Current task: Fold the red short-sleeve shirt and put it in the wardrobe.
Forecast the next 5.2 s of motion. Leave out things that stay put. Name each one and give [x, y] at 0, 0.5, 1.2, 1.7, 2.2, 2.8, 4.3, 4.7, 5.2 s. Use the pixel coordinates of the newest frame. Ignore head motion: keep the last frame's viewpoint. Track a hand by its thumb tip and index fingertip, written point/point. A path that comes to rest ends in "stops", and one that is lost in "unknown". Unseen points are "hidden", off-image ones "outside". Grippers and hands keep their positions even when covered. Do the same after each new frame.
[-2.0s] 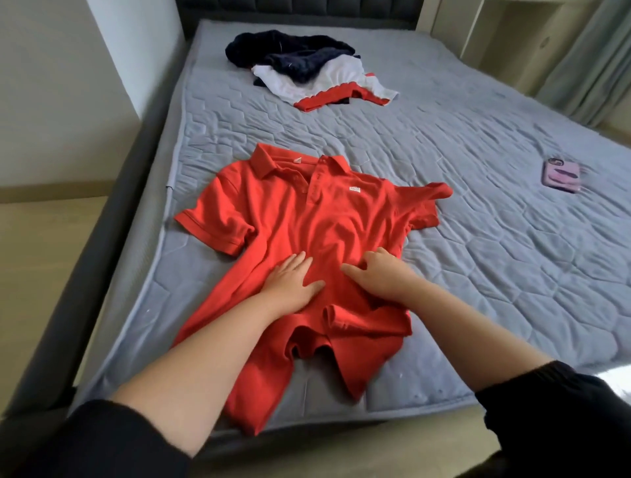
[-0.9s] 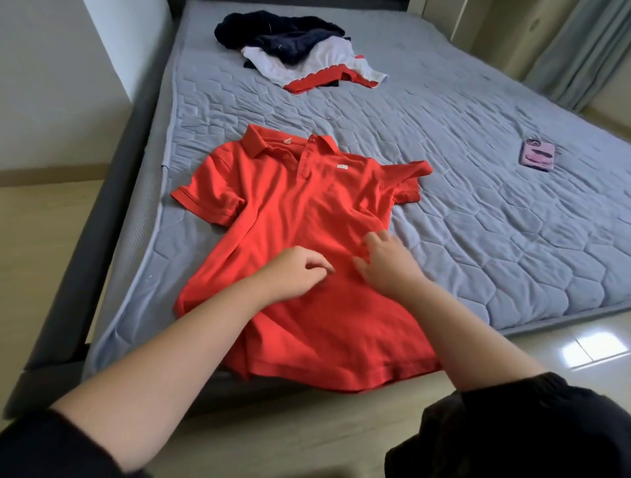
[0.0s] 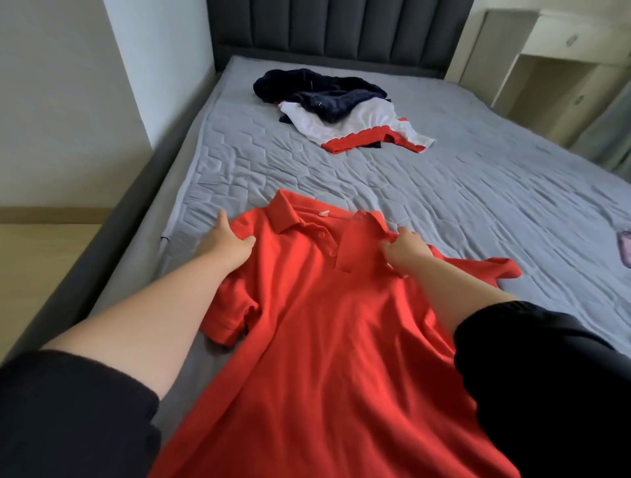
red short-sleeve polo shirt: [335, 340] [333, 305] [313, 277] [310, 297] [308, 291] [322, 301] [334, 321] [330, 325] [324, 310]
left hand: [251, 235]/[217, 210] [232, 191]/[225, 196] [270, 233]/[253, 209] [207, 215]/[239, 218] [168, 223]/[147, 194] [246, 335]/[229, 317] [226, 366]/[201, 352] [199, 442]/[194, 415] [346, 415]/[337, 358]
right hand: [381, 242]/[398, 233] [403, 209]/[399, 210] [323, 238]/[341, 219] [287, 258]/[302, 236] [287, 255]/[302, 233] [305, 333]/[318, 297] [367, 466]/[351, 463] [281, 447]/[290, 425] [411, 404]/[412, 391]

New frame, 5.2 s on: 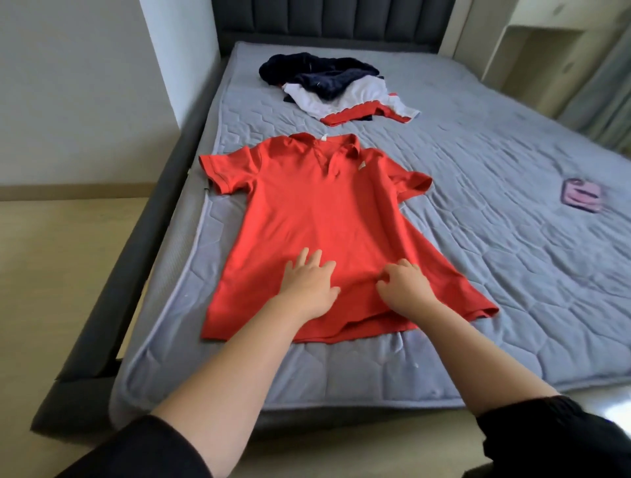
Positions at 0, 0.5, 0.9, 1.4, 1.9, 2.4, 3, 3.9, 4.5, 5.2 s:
red short-sleeve polo shirt: [323, 229] [320, 238] [321, 239] [323, 239] [321, 252] [328, 244] [319, 240] [321, 212] [319, 221] [317, 218]
left hand: [339, 284]/[333, 256] [399, 286]/[388, 257] [425, 308]/[414, 277] [424, 302]/[409, 316] [369, 230]/[365, 212] [366, 210]/[363, 191] [368, 211]/[371, 191] [359, 185]/[358, 177] [360, 167]/[360, 178] [350, 175]/[349, 169]
right hand: [381, 279]/[384, 276] [452, 285]/[463, 283] [476, 326]/[490, 327] [462, 292]/[464, 294] [420, 222]/[416, 224] [412, 213]/[410, 215] [441, 182]/[439, 188] [387, 150]/[388, 147] [391, 186]/[395, 187] [395, 196]/[387, 183]

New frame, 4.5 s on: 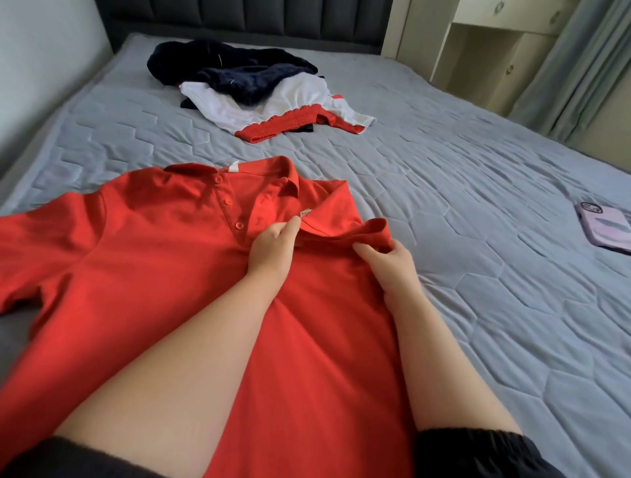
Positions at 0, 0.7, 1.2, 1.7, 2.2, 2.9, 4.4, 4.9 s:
red short-sleeve polo shirt: [227, 325] [222, 323] [220, 322] [219, 344] [213, 386] [210, 383] [223, 352] [223, 349]
left hand: [295, 216]/[299, 231] [280, 229]/[279, 216] [297, 242]/[307, 227] [297, 273]/[290, 239] [144, 343]/[125, 293] [20, 301]/[26, 291] [71, 313]/[65, 304] [96, 276]/[92, 276]
right hand: [350, 245]/[356, 244] [359, 264]/[344, 241] [352, 253]/[349, 248] [343, 270]/[360, 241] [261, 295]/[284, 262] [132, 341]/[158, 294] [197, 265]/[189, 273] [184, 253]/[199, 210]

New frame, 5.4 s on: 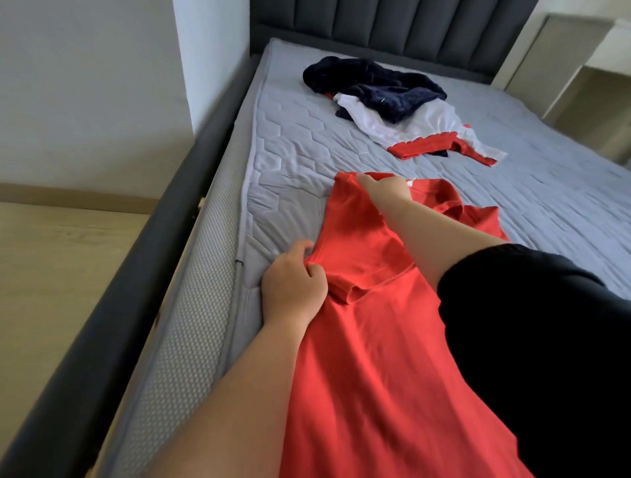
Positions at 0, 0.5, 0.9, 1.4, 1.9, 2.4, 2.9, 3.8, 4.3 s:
red short-sleeve polo shirt: [399, 330] [404, 328] [421, 349] [423, 351] [438, 322] [426, 303] [409, 297] [452, 284] [445, 289]
left hand: [306, 265]/[309, 239] [302, 267]/[304, 240] [341, 284]/[339, 245] [340, 271]/[335, 258] [362, 245]/[369, 216] [376, 255]/[373, 222] [374, 256]/[371, 223] [402, 145]/[397, 144] [349, 140]/[353, 144]
right hand: [356, 175]/[363, 192] [367, 205]/[370, 185] [366, 272]/[380, 245] [375, 290]/[383, 261] [423, 257]/[417, 229] [429, 196]/[423, 188] [388, 180]/[386, 180] [451, 168]/[439, 166] [503, 168]/[493, 180]

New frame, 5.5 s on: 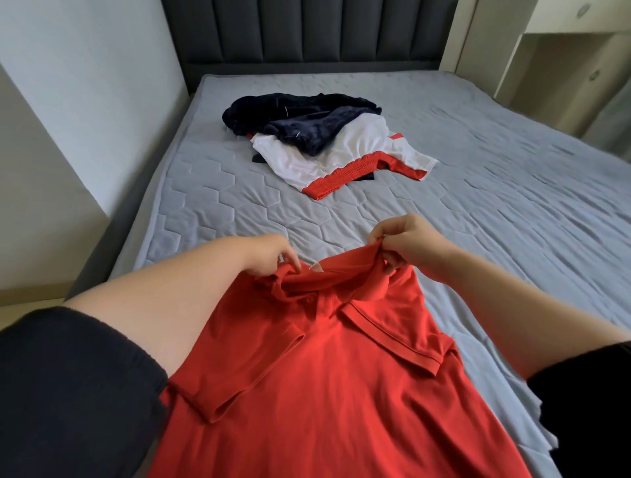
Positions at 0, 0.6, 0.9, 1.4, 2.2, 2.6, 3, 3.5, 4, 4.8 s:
red short-sleeve polo shirt: [330, 379] [317, 392] [320, 425] outside outside outside outside outside outside outside
left hand: [271, 269]/[304, 274] [260, 229]/[257, 223] [248, 240]/[252, 231] [236, 403]/[245, 388] [214, 322]/[204, 304] [291, 345]/[291, 301] [302, 376]/[292, 331] [283, 372]/[274, 331] [243, 359]/[220, 326] [215, 324]/[212, 333]
right hand: [391, 249]/[371, 251] [395, 236]/[378, 227] [399, 242]/[380, 233] [410, 402]/[415, 398] [441, 311]/[444, 329] [417, 321]/[422, 286] [376, 351]/[391, 320] [349, 369]/[354, 332] [411, 351]/[438, 323] [447, 308]/[453, 324]

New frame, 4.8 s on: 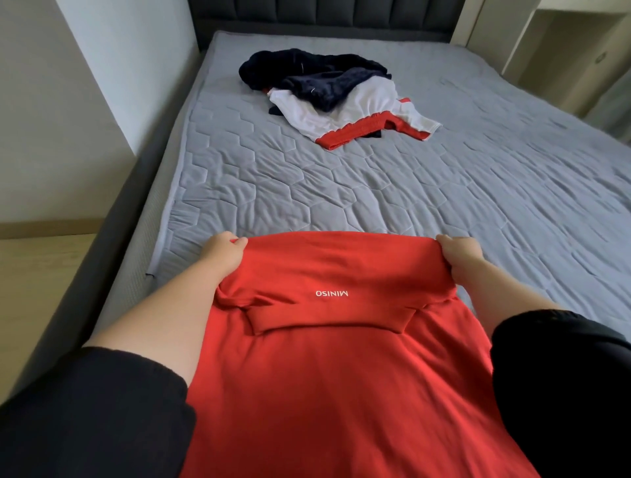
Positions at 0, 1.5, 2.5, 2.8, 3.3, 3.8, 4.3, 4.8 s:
red short-sleeve polo shirt: [335, 350] [338, 342] [334, 444] [328, 409] [348, 423] outside [310, 463] outside
left hand: [242, 238]/[238, 248] [225, 252]/[234, 245] [198, 432]/[236, 398] [246, 440]/[250, 398] [234, 385]/[233, 371] [218, 389]/[207, 333] outside outside
right hand: [437, 237]/[441, 247] [441, 250]/[449, 236] [496, 395]/[492, 380] [464, 413]/[460, 389] [476, 358]/[472, 353] [492, 380]/[480, 388] [504, 382]/[479, 373] [494, 374]/[485, 341]

